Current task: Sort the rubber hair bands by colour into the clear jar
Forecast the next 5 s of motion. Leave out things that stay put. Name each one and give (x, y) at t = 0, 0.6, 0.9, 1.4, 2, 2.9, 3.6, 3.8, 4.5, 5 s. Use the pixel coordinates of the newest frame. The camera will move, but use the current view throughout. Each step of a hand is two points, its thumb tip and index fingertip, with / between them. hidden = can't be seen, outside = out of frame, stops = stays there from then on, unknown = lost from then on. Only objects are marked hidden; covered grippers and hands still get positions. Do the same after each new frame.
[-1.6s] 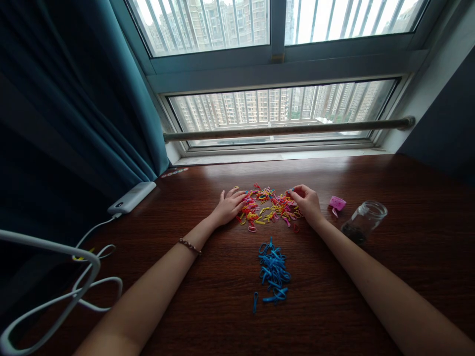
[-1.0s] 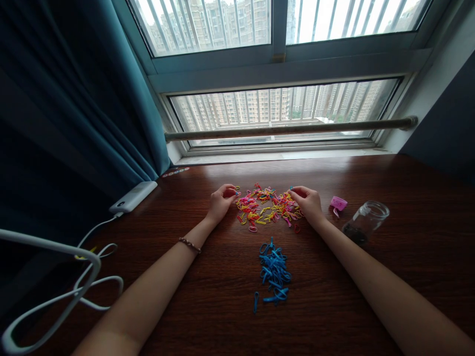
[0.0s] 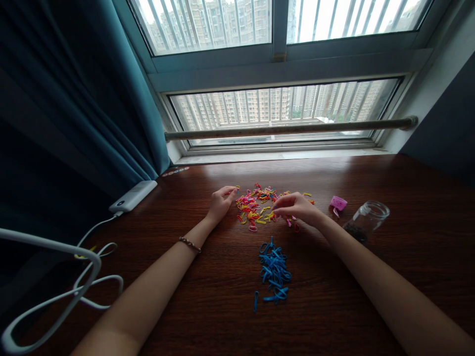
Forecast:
left hand: (237, 191)/(240, 190) (263, 212)/(266, 210) (282, 254)/(291, 255) (246, 199)/(249, 197) (245, 200)/(247, 200) (244, 199)/(245, 201) (245, 198)/(249, 196) (245, 198)/(245, 195) (264, 212)/(267, 203) (261, 211)/(265, 199)
right hand: (276, 213)/(274, 213) (279, 200)/(273, 196) (271, 203)/(268, 198) (277, 195)/(273, 196) (283, 192)/(277, 190) (279, 193)/(278, 194) (279, 238)/(266, 238) (269, 209)/(265, 211) (271, 197)/(270, 190) (288, 181)/(282, 187)

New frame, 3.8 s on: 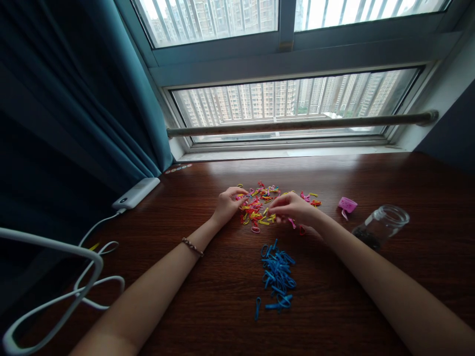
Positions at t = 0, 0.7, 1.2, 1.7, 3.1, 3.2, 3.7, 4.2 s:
pile of pink, yellow and red hair bands: (263, 205) (270, 206) (275, 207) (275, 206) (269, 207) stops
left hand: (248, 198)/(248, 195) (268, 213)/(271, 203) (264, 211)/(269, 199) (264, 210)/(266, 196) (263, 209)/(266, 198) (263, 209)/(267, 202) (256, 202)/(261, 200) (252, 196)/(250, 195)
right hand: (273, 210)/(268, 212) (275, 197)/(274, 189) (294, 180)/(287, 186) (293, 181)/(291, 193) (266, 206)/(263, 197) (268, 204)/(265, 197) (273, 200)/(269, 199) (278, 193)/(275, 194)

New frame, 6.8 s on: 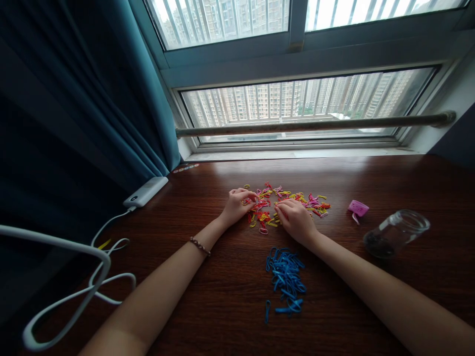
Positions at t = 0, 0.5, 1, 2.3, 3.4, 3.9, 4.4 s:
left hand: (257, 203)/(258, 199) (269, 211)/(269, 205) (265, 208)/(265, 204) (265, 209)/(267, 203) (259, 181)/(260, 181) (258, 198)/(260, 193) (285, 197)/(285, 194)
right hand: (277, 209)/(275, 211) (273, 212)/(268, 208) (284, 202)/(279, 202) (290, 199)/(288, 197) (292, 185)/(286, 185) (290, 208)/(287, 205) (288, 197)/(288, 197)

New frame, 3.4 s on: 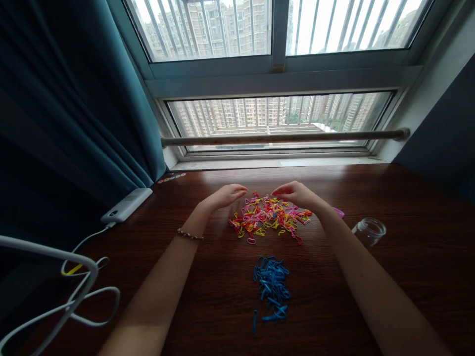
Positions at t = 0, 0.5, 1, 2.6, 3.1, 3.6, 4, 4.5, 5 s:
left hand: (246, 193)/(248, 192) (246, 209)/(248, 203) (271, 209)/(272, 204) (237, 221)/(234, 219) (255, 223)/(253, 219) (251, 199)/(243, 188) (263, 221)/(267, 199) (258, 205)/(260, 205) (247, 199)/(247, 200)
right hand: (277, 197)/(272, 196) (276, 217)/(274, 215) (274, 208)/(274, 207) (278, 253)/(274, 254) (283, 230)/(283, 224) (285, 197)/(285, 196) (262, 216)/(264, 201) (276, 203)/(271, 200) (285, 187)/(277, 184)

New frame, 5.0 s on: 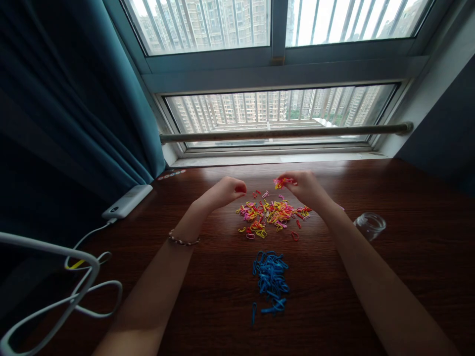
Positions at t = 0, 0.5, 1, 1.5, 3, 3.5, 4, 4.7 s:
left hand: (246, 195)/(247, 196) (258, 207)/(255, 206) (254, 197)/(255, 197) (257, 203)/(256, 204) (262, 199)/(260, 198) (254, 180)/(251, 179) (256, 183)/(256, 182) (276, 275)/(276, 278)
right hand: (285, 182)/(276, 180) (286, 201)/(283, 199) (295, 242)/(294, 238) (278, 202)/(275, 203) (267, 206)/(261, 200) (285, 194)/(283, 194) (290, 222)/(286, 219) (321, 306)/(319, 314)

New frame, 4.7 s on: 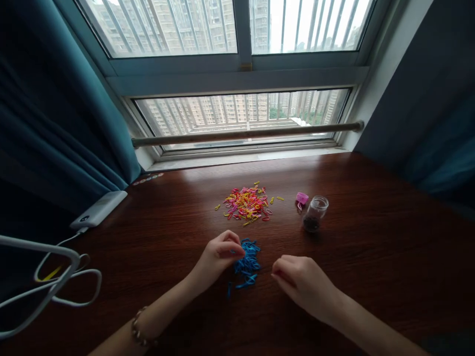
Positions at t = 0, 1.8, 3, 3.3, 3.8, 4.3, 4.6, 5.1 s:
small bunch of blue hair bands: hidden hidden hidden hidden (256, 259) (258, 237) (253, 229) (250, 230)
left hand: (244, 256)/(245, 258) (238, 289)/(239, 245) (244, 289)/(249, 248) (251, 267)/(255, 251) (246, 263)/(249, 252) (263, 252)/(264, 240) (255, 229)/(261, 230) (255, 237)/(258, 231)
right hand: (278, 273)/(277, 280) (330, 234)/(350, 211) (300, 280)/(305, 269) (258, 286)/(257, 252) (264, 259)/(258, 260) (257, 239)/(257, 239) (258, 230)/(254, 233) (254, 234)/(251, 231)

